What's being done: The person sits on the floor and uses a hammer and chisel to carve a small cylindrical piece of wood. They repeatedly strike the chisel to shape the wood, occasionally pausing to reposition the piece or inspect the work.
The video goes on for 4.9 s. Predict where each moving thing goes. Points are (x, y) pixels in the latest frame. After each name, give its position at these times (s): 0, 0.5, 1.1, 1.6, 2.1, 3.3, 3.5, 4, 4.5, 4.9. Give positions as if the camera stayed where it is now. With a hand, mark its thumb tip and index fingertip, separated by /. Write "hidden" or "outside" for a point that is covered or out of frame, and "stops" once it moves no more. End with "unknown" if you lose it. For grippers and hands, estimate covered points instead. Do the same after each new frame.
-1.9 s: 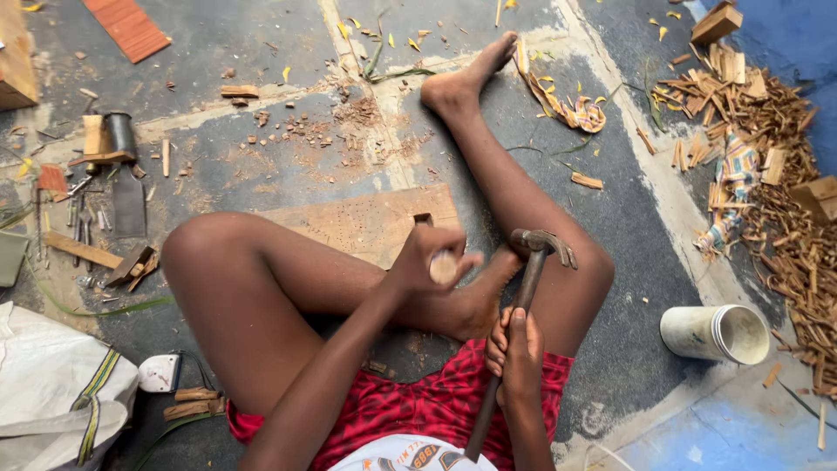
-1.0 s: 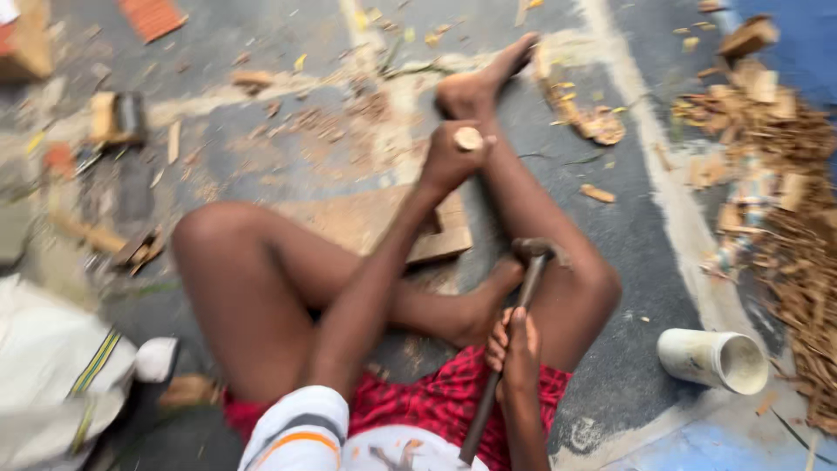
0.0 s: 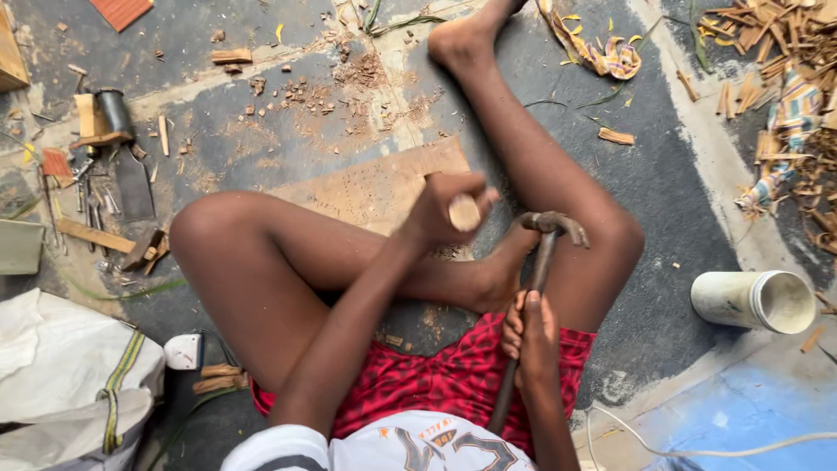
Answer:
claw hammer: (527, 311) (608, 171) (643, 102) (626, 150) (563, 288) (545, 276) (552, 274) (551, 271) (548, 278) (544, 285)
wooden-handled chisel: (456, 209) (452, 102) (449, 107) (479, 184) (453, 183) (428, 128) (431, 134) (379, 41) (425, 126) (455, 124)
left hand: (489, 188)/(469, 192) (482, 70)/(472, 75) (474, 80)/(465, 91) (509, 183)/(493, 175) (478, 191)/(468, 187) (461, 90)/(441, 115) (461, 102)/(439, 125) (429, 16)/(415, 50) (463, 103)/(437, 115) (506, 110)/(484, 111)
right hand: (536, 293)/(520, 306) (594, 168)/(583, 182) (575, 22)/(574, 41) (593, 125)/(590, 135) (554, 258)/(546, 259) (535, 253)/(534, 254) (542, 251)/(539, 252) (544, 249)/(539, 253) (537, 249)/(535, 248) (534, 257)/(531, 255)

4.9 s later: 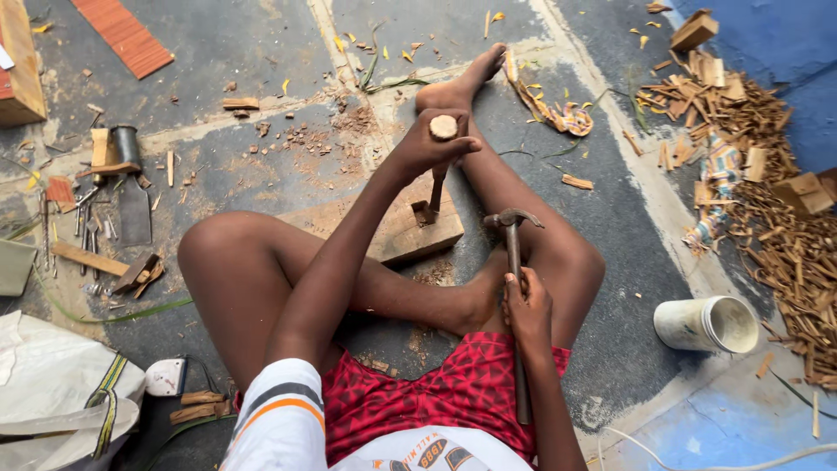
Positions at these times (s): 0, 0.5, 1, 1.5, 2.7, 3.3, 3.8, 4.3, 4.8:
claw hammer: (518, 301) (517, 305) (516, 304) (471, 284) (540, 285) (592, 217) (604, 213) (526, 269) (535, 260)
wooden-handled chisel: (439, 154) (444, 163) (421, 168) (416, 169) (452, 166) (474, 164) (463, 165) (452, 163) (466, 165)
left hand: (481, 143)/(463, 145) (470, 167)/(463, 124) (456, 146)/(441, 162) (440, 155)/(434, 157) (484, 157)/(467, 167) (511, 168)/(490, 174) (497, 161)/(478, 171) (484, 159)/(468, 168) (500, 169)/(482, 176)
right hand: (508, 275)/(505, 275) (507, 280)/(504, 277) (501, 282)/(502, 276) (458, 263)/(460, 253) (531, 319)/(521, 321) (576, 282)/(558, 289) (588, 281)/(571, 292) (530, 294)/(522, 310) (538, 281)/(528, 295)

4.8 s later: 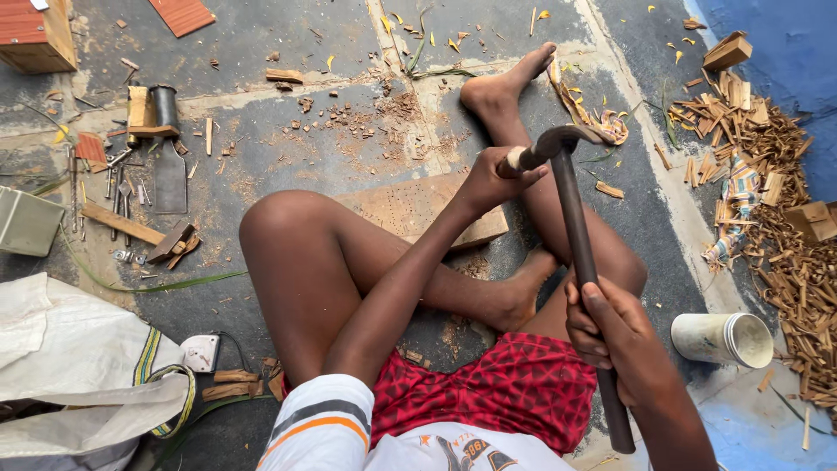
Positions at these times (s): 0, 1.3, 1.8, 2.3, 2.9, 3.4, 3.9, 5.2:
claw hammer: (585, 268) (611, 237) (699, 190) (668, 223) (580, 261) (583, 268) (548, 283) (505, 330)
wooden-handled chisel: (507, 166) (495, 172) (496, 173) (507, 167) (501, 167) (503, 167) (477, 166) (523, 161)
left hand: (542, 174)/(522, 179) (523, 172)/(504, 178) (522, 174)/(510, 180) (529, 179)/(523, 175) (522, 179)/(518, 171) (523, 178)/(517, 177) (507, 169)/(493, 170) (534, 176)/(537, 172)
right hand: (587, 290)/(573, 302) (617, 294)/(603, 306) (645, 286)/(628, 296) (623, 281)/(613, 290) (589, 287)/(582, 310) (590, 288)/(575, 312) (548, 298)/(534, 318) (500, 331)/(496, 350)

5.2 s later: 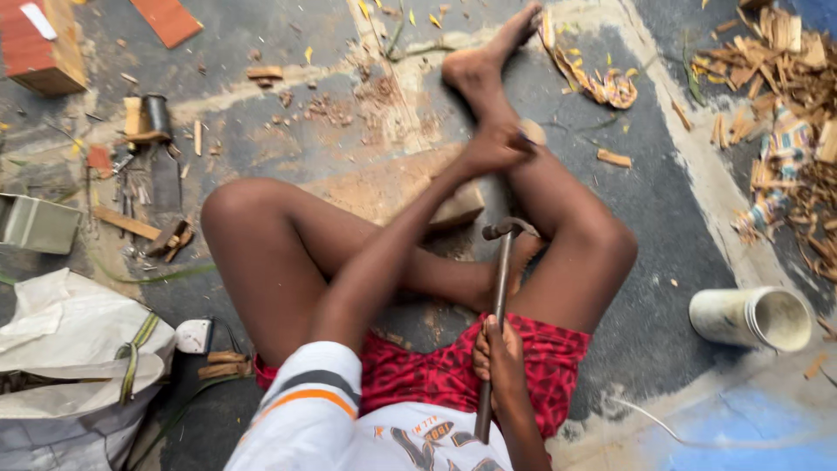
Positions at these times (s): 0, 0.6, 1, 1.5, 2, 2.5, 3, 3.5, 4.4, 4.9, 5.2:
claw hammer: (498, 317) (487, 309) (488, 312) (488, 311) (555, 246) (546, 232) (592, 211) (619, 222) (511, 320) (528, 282) (521, 249)
wooden-handled chisel: (517, 140) (438, 135) (435, 146) (438, 137) (448, 150) (462, 149) (476, 154) (477, 152) (408, 131) (439, 140) (453, 149)
left hand: (529, 156)/(533, 151) (450, 140)/(451, 111) (465, 132)/(449, 126) (467, 118)/(455, 133) (476, 140)/(468, 135) (493, 147)/(475, 155) (504, 155)/(489, 157) (503, 154)/(487, 158) (435, 107)/(422, 134) (471, 133)/(456, 139) (485, 149)/(466, 153)
right hand: (493, 317)/(489, 336) (475, 317)/(480, 327) (473, 320)/(478, 329) (476, 321)/(480, 331) (539, 311)/(529, 308) (533, 294)/(518, 293) (556, 296)/(541, 293) (548, 278)/(540, 291) (493, 329)/(495, 340) (508, 306)/(504, 307) (497, 293)/(489, 296)

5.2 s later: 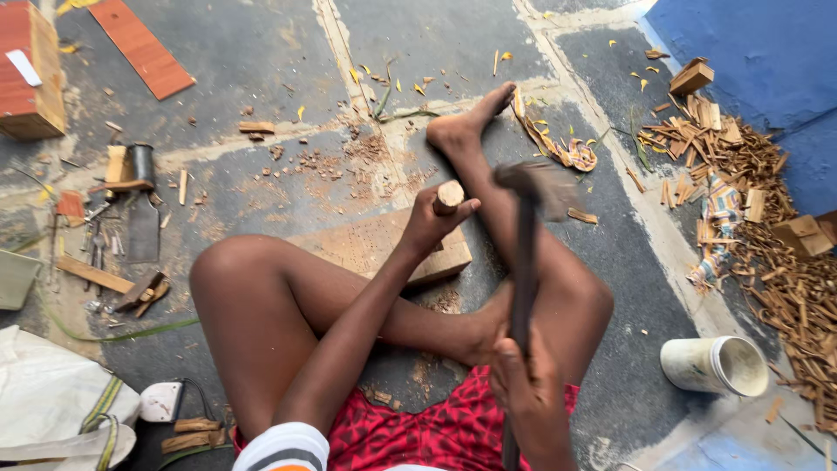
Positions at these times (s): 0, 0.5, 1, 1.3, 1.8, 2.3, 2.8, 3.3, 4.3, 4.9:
claw hammer: (523, 301) (595, 276) (713, 309) (530, 319) (523, 369) (500, 359) (503, 355) (515, 340) (499, 303) (503, 310)
wooden-handled chisel: (446, 205) (453, 208) (460, 205) (450, 193) (411, 182) (443, 200) (451, 209) (452, 206) (450, 202) (446, 199)
left hand: (476, 206)/(458, 209) (478, 212)/(465, 215) (481, 212)/(474, 207) (473, 198)/(461, 200) (438, 174)/(427, 172) (458, 204)/(462, 180) (467, 222)/(465, 179) (467, 220)/(462, 178) (466, 220)/(460, 195) (462, 215)/(457, 194)
right hand: (504, 345)/(495, 348) (557, 362)/(532, 362) (638, 381)/(603, 359) (534, 342)/(520, 366) (520, 387)/(507, 401) (497, 384)/(487, 398) (500, 387)/(489, 399) (507, 373)/(496, 385) (488, 321)/(478, 327) (506, 331)/(493, 345)

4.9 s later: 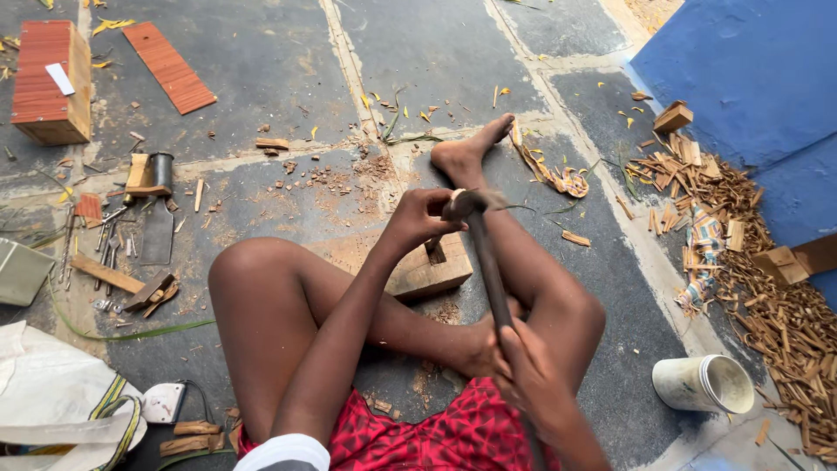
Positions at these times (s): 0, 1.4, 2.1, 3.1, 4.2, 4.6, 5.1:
claw hammer: (501, 314) (518, 385) (502, 379) (491, 367) (496, 375) (533, 283) (536, 199)
wooden-handled chisel: (449, 215) (471, 264) (427, 206) (420, 227) (420, 188) (445, 196) (445, 200)
left hand: (463, 230)/(458, 211) (503, 262)/(489, 263) (446, 177)/(442, 193) (443, 203)/(436, 215) (437, 165)/(426, 162) (472, 179)/(462, 159) (475, 178)/(466, 185)
right hand: (504, 333)/(492, 347) (504, 388)/(504, 399) (491, 380)/(491, 387) (477, 373)/(479, 379) (486, 379)/(486, 384) (527, 291)/(518, 304) (530, 209)/(536, 225)

